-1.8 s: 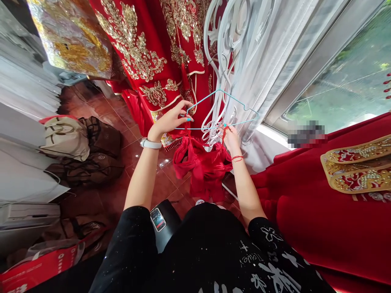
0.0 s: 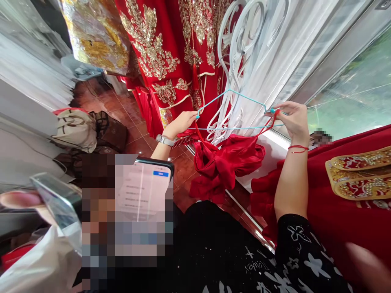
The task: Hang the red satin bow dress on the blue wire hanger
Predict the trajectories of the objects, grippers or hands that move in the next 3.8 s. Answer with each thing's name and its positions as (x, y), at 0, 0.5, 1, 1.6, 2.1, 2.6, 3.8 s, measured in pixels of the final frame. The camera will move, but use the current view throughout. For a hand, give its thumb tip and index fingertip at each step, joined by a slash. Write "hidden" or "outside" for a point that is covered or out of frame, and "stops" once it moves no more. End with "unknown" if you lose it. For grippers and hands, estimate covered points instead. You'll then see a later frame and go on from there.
red satin bow dress: (221, 165) (220, 162) (223, 160) (220, 159) (218, 158) (212, 165) (211, 164)
right hand: (268, 109)/(276, 110) (266, 112)/(279, 104) (266, 111)/(270, 109) (264, 113)/(266, 111) (263, 115)/(260, 107) (216, 133)/(218, 132) (221, 123)/(224, 127)

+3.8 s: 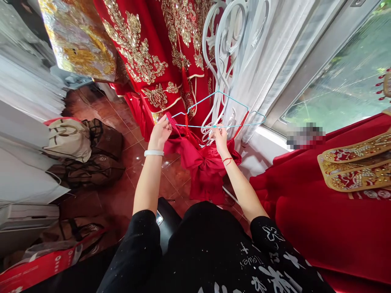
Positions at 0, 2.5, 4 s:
red satin bow dress: (206, 165) (217, 159) (214, 157)
blue wire hanger: (218, 111) (226, 111) (221, 109)
left hand: (171, 120)/(168, 111) (191, 128)/(189, 124) (192, 125)/(187, 118)
right hand: (213, 124)/(217, 128) (280, 132)/(281, 126) (249, 112)/(249, 106)

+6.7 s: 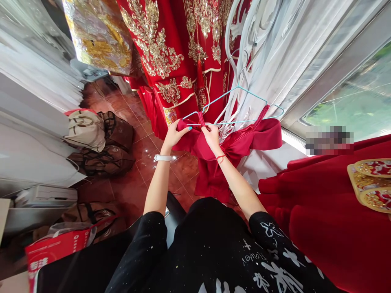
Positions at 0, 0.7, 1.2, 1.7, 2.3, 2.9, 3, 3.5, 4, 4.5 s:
red satin bow dress: (214, 158) (217, 155) (222, 153) (224, 154) (223, 155) (226, 154) stops
left hand: (193, 127)/(187, 126) (202, 119)/(193, 116) (210, 117)/(205, 113) (211, 117)/(206, 111) (267, 111)/(267, 113) (264, 113)/(265, 116) (264, 115)/(266, 117) (262, 115)/(263, 117) (264, 109)/(268, 107) (257, 109)/(271, 107)
right hand: (199, 126)/(199, 126) (200, 127)/(201, 127) (242, 123)/(239, 121) (277, 125)/(287, 109) (270, 137)/(271, 130) (290, 119)/(288, 121) (302, 111)/(297, 113) (277, 125)/(276, 125) (274, 109)/(274, 112) (265, 108)/(267, 111)

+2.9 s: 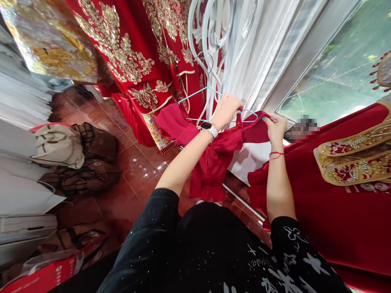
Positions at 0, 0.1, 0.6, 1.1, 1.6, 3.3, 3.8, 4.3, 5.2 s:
left hand: (239, 111)/(241, 113) (240, 112)/(241, 113) (238, 112)/(239, 114) (239, 107)/(242, 104) (232, 107)/(245, 104) unknown
right hand: (263, 114)/(261, 115) (271, 105)/(268, 108) (253, 121)/(252, 120) (246, 106)/(247, 108) (239, 105)/(241, 108) unknown

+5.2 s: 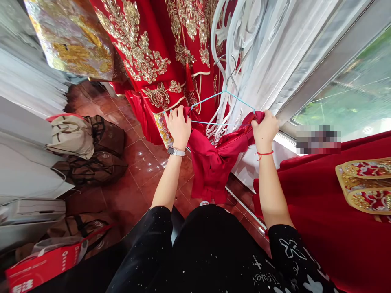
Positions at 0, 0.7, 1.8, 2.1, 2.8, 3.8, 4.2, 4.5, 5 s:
red satin bow dress: (216, 158) (214, 153) (213, 170) (213, 170) (207, 171) (205, 170) (207, 170) (209, 169) (211, 172)
blue wire hanger: (225, 109) (223, 111) (226, 112) (226, 112) (226, 112) (232, 115) stops
left hand: (188, 119)/(185, 107) (165, 116)/(166, 107) (175, 147)/(176, 151) (180, 147)/(182, 146) (185, 146)/(183, 143) (190, 128)/(187, 127) (196, 127)/(195, 129) (196, 128)/(195, 128) (196, 127)/(193, 131)
right hand: (255, 122)/(259, 116) (269, 123)/(268, 114) (258, 148)/(254, 149) (259, 149)/(255, 152) (237, 132)/(236, 130) (249, 128)/(249, 132) (246, 129)/(246, 133) (247, 127)/(246, 132) (264, 142)/(270, 134)

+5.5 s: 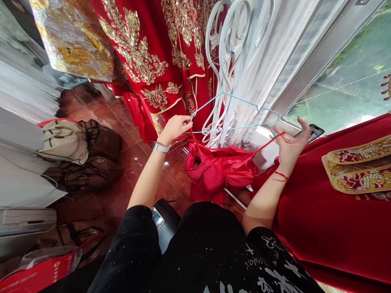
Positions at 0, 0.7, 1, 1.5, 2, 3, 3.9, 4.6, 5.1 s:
red satin bow dress: (214, 171) (219, 163) (216, 163) (213, 163) (210, 166) (210, 169) (205, 164) (208, 162) (214, 161)
left hand: (190, 125)/(186, 129) (189, 125)/(184, 128) (188, 123)/(185, 128) (188, 137)/(178, 123) (183, 165)/(182, 165) (185, 173)/(186, 172) (165, 124)/(160, 122) (192, 127)/(189, 116) (191, 124)/(188, 120)
right hand: (274, 135)/(295, 121) (259, 109)/(270, 82) (248, 111)/(249, 95) (254, 121)/(252, 109) (238, 137)/(239, 130) (216, 123)/(216, 128) (213, 122)/(214, 127) (214, 124)/(215, 128) (240, 146)/(242, 142)

